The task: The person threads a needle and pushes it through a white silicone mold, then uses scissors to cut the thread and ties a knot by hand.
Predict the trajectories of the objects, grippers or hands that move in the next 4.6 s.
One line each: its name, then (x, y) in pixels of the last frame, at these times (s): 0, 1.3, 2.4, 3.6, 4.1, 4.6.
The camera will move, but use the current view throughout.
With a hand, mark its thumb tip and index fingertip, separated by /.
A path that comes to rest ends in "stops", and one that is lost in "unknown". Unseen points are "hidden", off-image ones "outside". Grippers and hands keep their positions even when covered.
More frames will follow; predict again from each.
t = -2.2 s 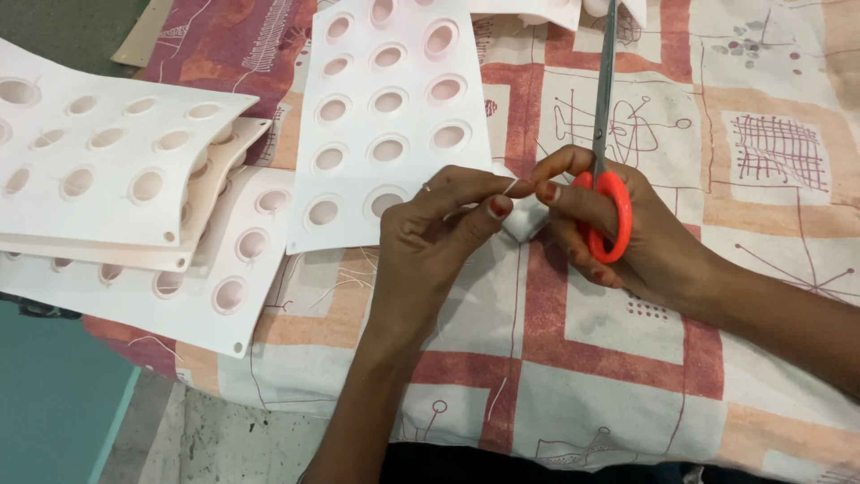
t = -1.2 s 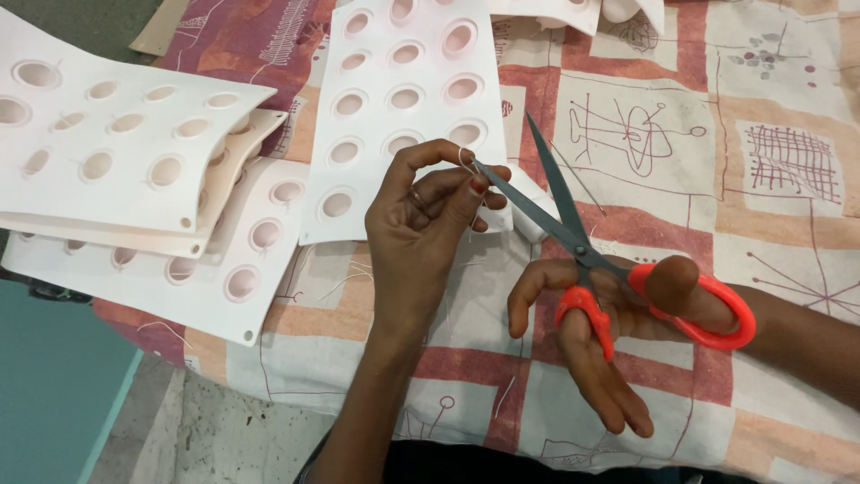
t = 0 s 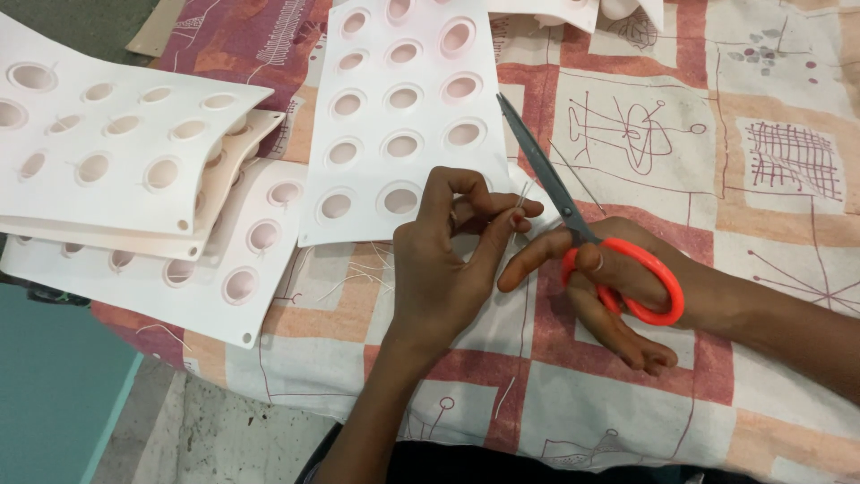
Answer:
orange-handled scissors: (580, 231) (583, 180) (597, 165) (589, 236) (607, 213) (568, 228)
white thread spool: (529, 195) (540, 179) (556, 145) (518, 185) stops
short white thread piece: hidden hidden (512, 168) (462, 130) (444, 127) (480, 143)
left hand: (510, 207)/(485, 197) (335, 234)/(340, 215) (507, 188)/(503, 178) (451, 143)/(467, 122) (439, 135)/(454, 120) (465, 157)/(471, 145)
right hand: (591, 236)/(516, 292) (551, 217)/(557, 183) (576, 184)/(581, 118) (582, 302)/(503, 274) (620, 230)/(529, 274) (664, 251)/(508, 289)

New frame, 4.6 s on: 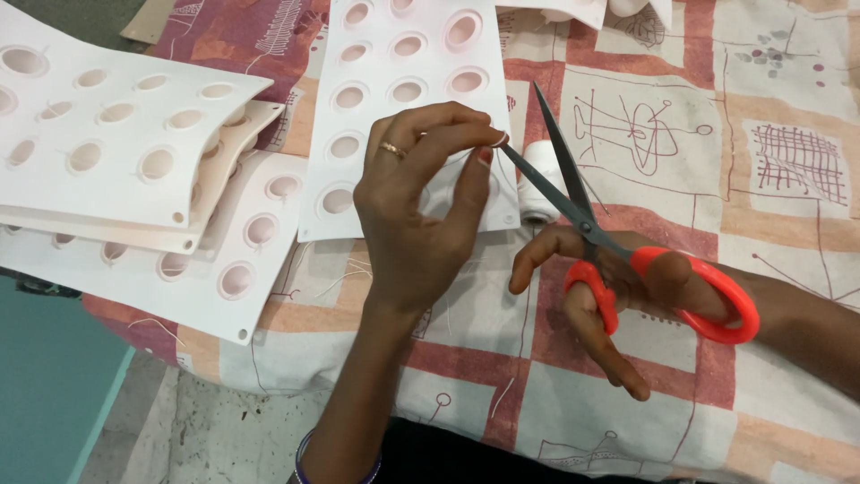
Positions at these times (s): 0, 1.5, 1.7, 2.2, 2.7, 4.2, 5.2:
orange-handled scissors: (589, 229) (592, 233) (591, 239) (588, 241) (597, 238) (576, 170) (703, 93)
white thread spool: (540, 183) (540, 183) (540, 183) (540, 183) (540, 183) (528, 189) (640, 140)
short white thread piece: (500, 140) (519, 159) (515, 161) (515, 158) (530, 170) (491, 158) (524, 186)
left hand: (484, 154)/(491, 142) (516, 180)/(534, 174) (514, 182)/(532, 176) (508, 178)/(528, 167) (524, 190)/(540, 181) (490, 160)/(512, 151) (512, 193)/(521, 176)
right hand: (694, 254)/(521, 289) (654, 285)/(542, 306) (645, 281)/(536, 307) (589, 287)/(526, 285) (591, 268)/(507, 281) (529, 243)/(535, 141) (647, 175)/(689, 105)

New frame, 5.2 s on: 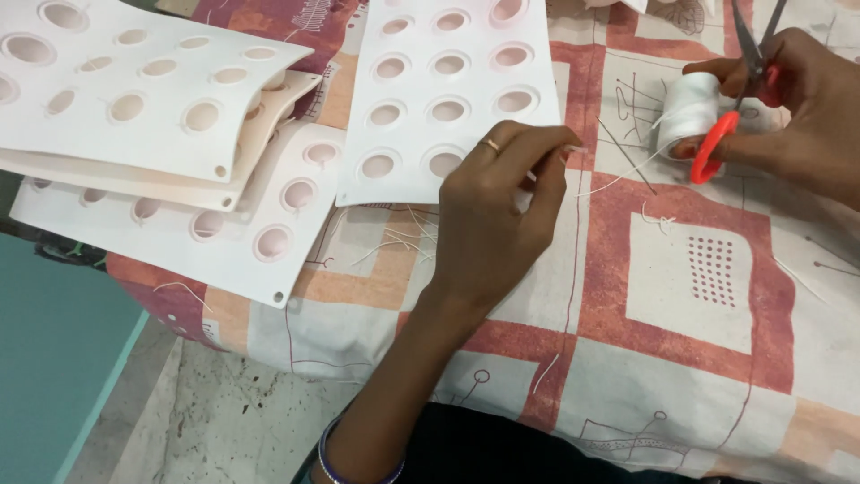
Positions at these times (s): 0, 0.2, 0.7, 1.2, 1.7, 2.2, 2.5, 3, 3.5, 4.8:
orange-handled scissors: (752, 74) (764, 86) (779, 100) (759, 137) (762, 111) (775, 92) (753, 94) outside (690, 204) (628, 187)
white thread spool: (688, 117) (692, 110) (688, 107) (687, 75) (690, 78) (725, 47) (724, 41) (739, 121) stops
short white thread piece: hidden hidden hidden hidden hidden hidden (667, 130) (627, 63) (583, 119) (565, 98)
left hand: (562, 157)/(573, 140) (559, 191)/(577, 169) (560, 143)/(563, 103) (684, 168)/(633, 68) (611, 136)/(607, 125) (670, 174)/(652, 146) (642, 152)/(639, 143) (619, 72)/(630, 70) (558, 129)/(560, 127) (573, 114)/(595, 97)
right hand: (687, 158)/(736, 87) (693, 165)/(743, 82) (687, 183)/(729, 90) (678, 187)/(726, 97) (671, 172)/(734, 87) (678, 149)/(749, 65) (679, 143)/(753, 51) (854, 94)/(733, 125) (773, 224)/(665, 299) (651, 245)/(603, 251)

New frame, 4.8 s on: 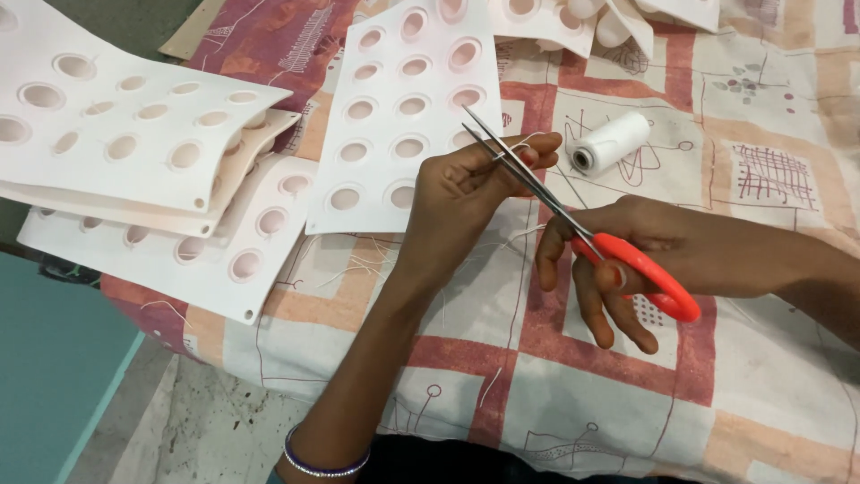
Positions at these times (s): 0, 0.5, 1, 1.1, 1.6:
orange-handled scissors: (575, 226) (578, 219) (582, 220) (582, 220) (571, 204)
short white thread piece: (516, 147) (480, 154) (507, 172) (510, 175) (518, 172)
left hand: (522, 162)/(544, 145) (464, 169)/(501, 113) (489, 161)/(523, 166) (491, 163)/(525, 175) (507, 176)/(541, 191)
right hand: (594, 280)/(558, 283) (608, 274)/(565, 271) (605, 269)/(570, 276) (607, 263)/(566, 272) (613, 234)/(549, 273)

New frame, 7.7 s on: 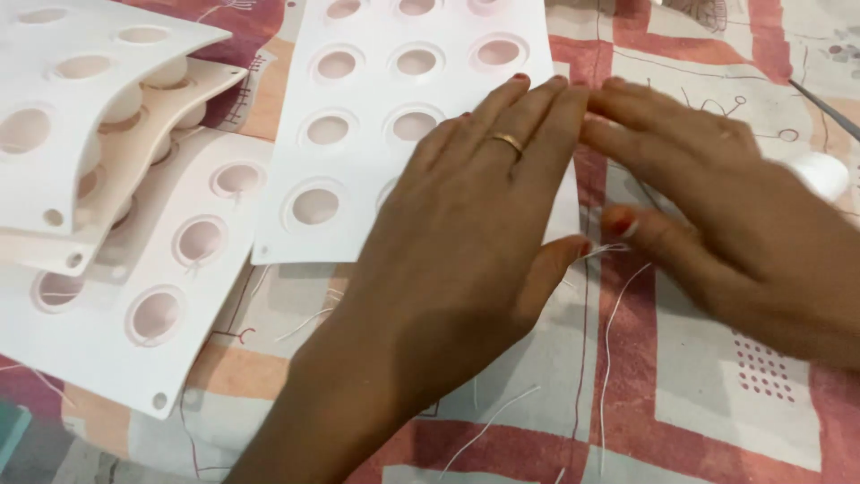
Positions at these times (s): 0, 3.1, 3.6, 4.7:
long metal needle: hidden (687, 188) (663, 208) hidden
white thread strand: (605, 250) (605, 250) (605, 250) (605, 273)
left hand: (579, 244)/(571, 91) (554, 223)/(541, 147) (537, 216)/(534, 211) (501, 201)/(513, 199)
right hand: (617, 211)/(588, 113) (739, 209)/(727, 189) (673, 251)/(699, 252) (656, 308)/(642, 274)

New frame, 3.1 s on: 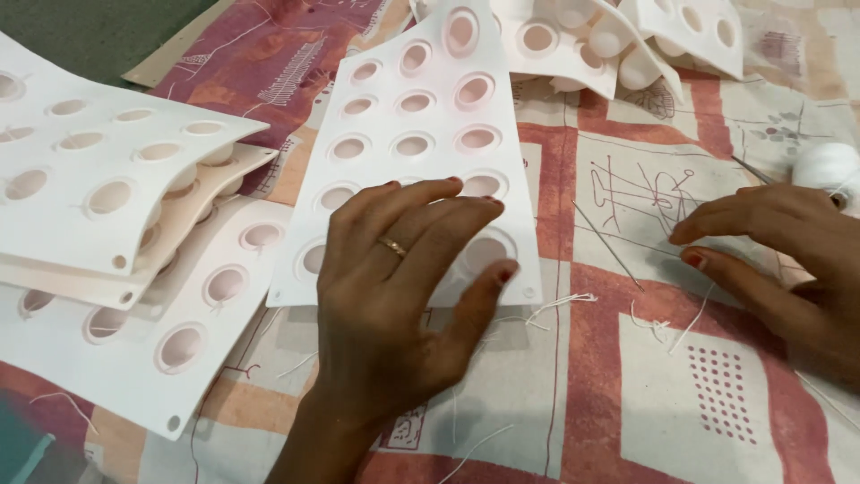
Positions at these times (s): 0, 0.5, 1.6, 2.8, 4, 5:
long metal needle: (609, 246) (598, 261) (493, 257) (449, 208) (579, 264) (570, 261)
white thread strand: (560, 304) (560, 304) (562, 315) (535, 346) (594, 344) (584, 341)
left hand: (513, 273)/(496, 214) (499, 267)/(494, 263) (467, 255)/(474, 254) (470, 260)/(477, 240) (528, 333)/(545, 303) (530, 341)/(539, 307)
right hand: (692, 260)/(683, 242) (641, 297)/(665, 298) (621, 348)/(607, 316) (587, 355)/(564, 319) (610, 295)/(592, 307) (598, 315)/(585, 310)

